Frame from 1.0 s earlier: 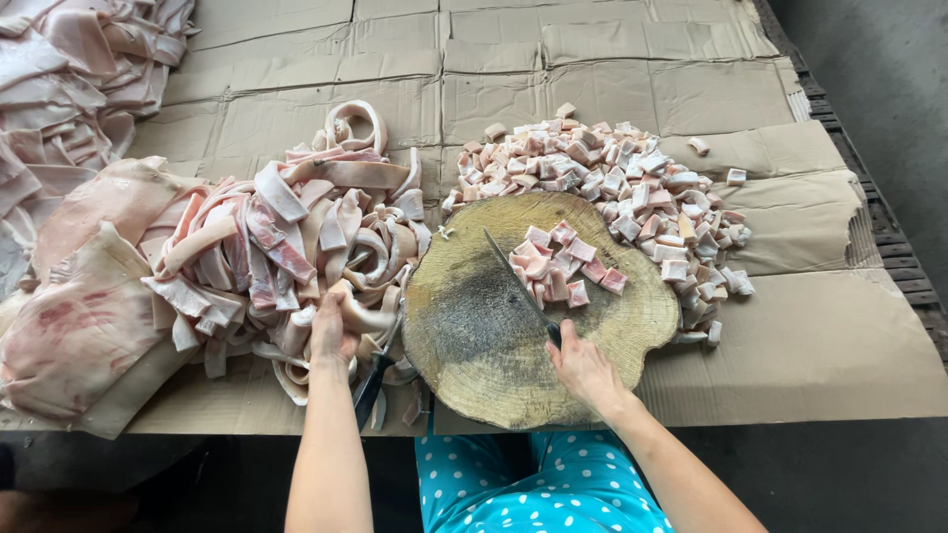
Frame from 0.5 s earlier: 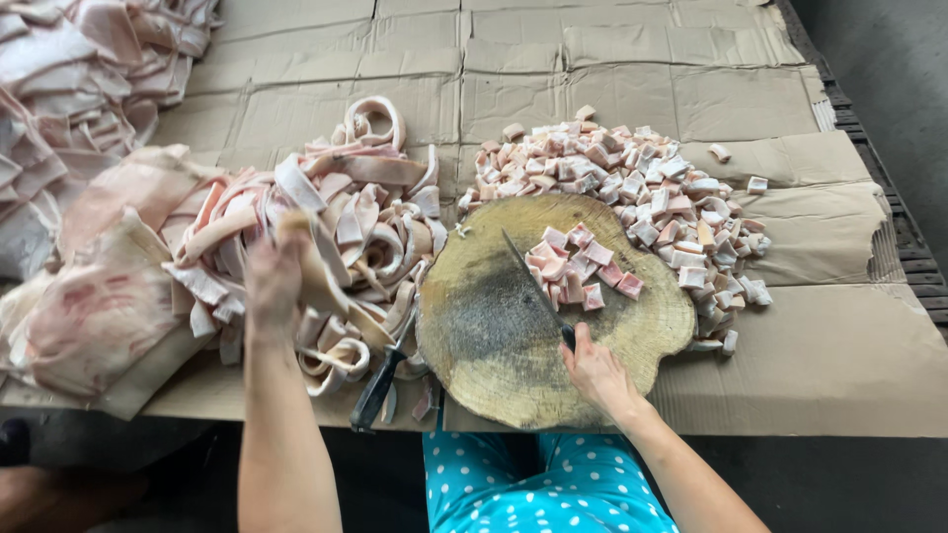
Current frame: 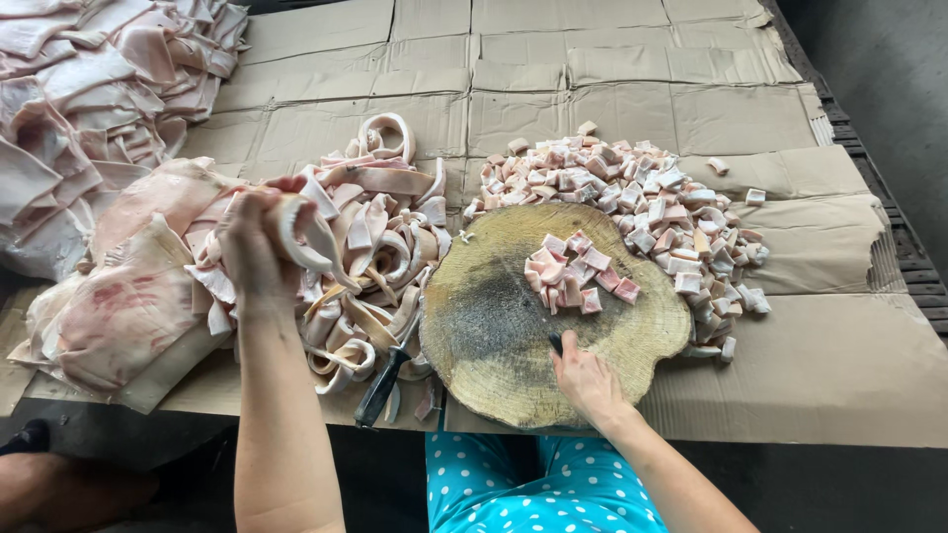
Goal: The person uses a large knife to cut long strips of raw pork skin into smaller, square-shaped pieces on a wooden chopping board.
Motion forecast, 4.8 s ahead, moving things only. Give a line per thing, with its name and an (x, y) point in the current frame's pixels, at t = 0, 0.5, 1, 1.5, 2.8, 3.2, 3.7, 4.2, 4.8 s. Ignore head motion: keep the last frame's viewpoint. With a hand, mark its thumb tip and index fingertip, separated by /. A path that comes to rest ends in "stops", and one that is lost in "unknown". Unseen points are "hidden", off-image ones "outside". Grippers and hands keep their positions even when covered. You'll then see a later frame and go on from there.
large black-handled knife: (542, 314) (564, 301) (538, 306) (521, 315) (517, 298) (507, 334) (477, 280) (512, 312) (533, 320)
long strip of pork skin: (299, 243) (469, 297) (455, 308) (430, 333) (427, 334) (424, 346) (428, 343) (451, 320) (436, 342)
left hand: (273, 187)/(286, 179) (510, 286)/(513, 283) (483, 301)/(474, 283) (490, 300)/(493, 291) (484, 317)/(477, 291) (471, 313)/(476, 308) (479, 319)/(484, 302) (469, 336)/(452, 291) (496, 306)/(494, 283)
right hand: (554, 353)/(568, 344) (583, 347)/(600, 338) (560, 361)/(576, 350) (550, 380)/(567, 359) (537, 357)/(555, 343) (534, 398)/(553, 378) (501, 332)/(516, 321) (538, 366)/(554, 351) (559, 380)/(576, 367)

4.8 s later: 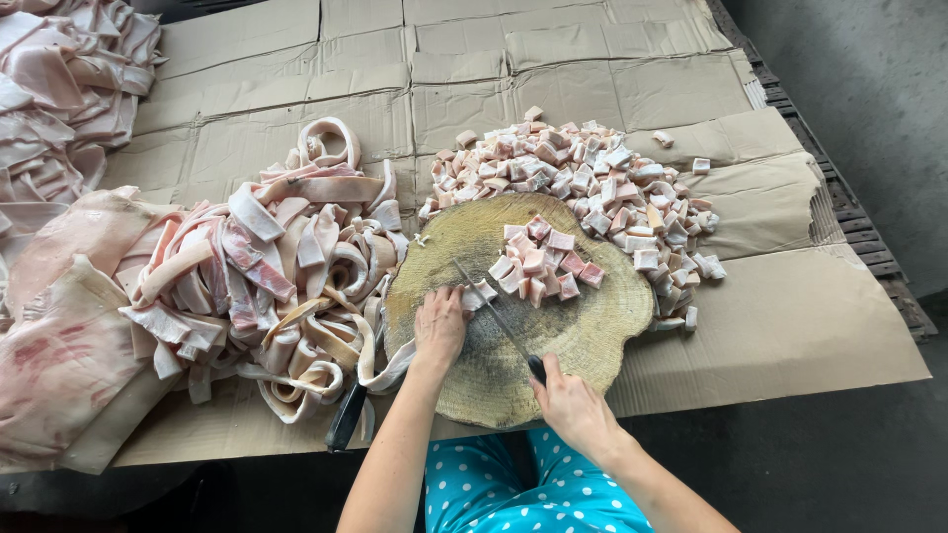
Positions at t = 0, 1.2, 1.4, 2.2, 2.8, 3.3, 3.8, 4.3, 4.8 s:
large black-handled knife: (501, 321) (488, 301) (500, 287) (446, 306) (491, 346) (513, 319) (533, 309) (504, 339) (463, 290)
long strip of pork skin: (404, 355) (400, 358) (399, 358) (394, 366) (399, 359) (430, 335) (414, 343) (413, 340) (406, 345)
left hand: (463, 310)/(458, 287) (462, 323)/(447, 282) (455, 324)/(442, 299) (440, 322)/(445, 317) (444, 317)/(438, 303) (436, 344)/(424, 336) (471, 307)/(467, 294) (453, 310)/(464, 299) (456, 311)/(465, 301)
right hand: (534, 380)/(549, 364) (522, 347)/(536, 335) (531, 348)/(546, 334) (485, 351)/(494, 336) (530, 402)/(540, 376) (550, 372)/(565, 360) (560, 369)/(575, 356) (540, 400)/(554, 377) (497, 341)/(508, 327)

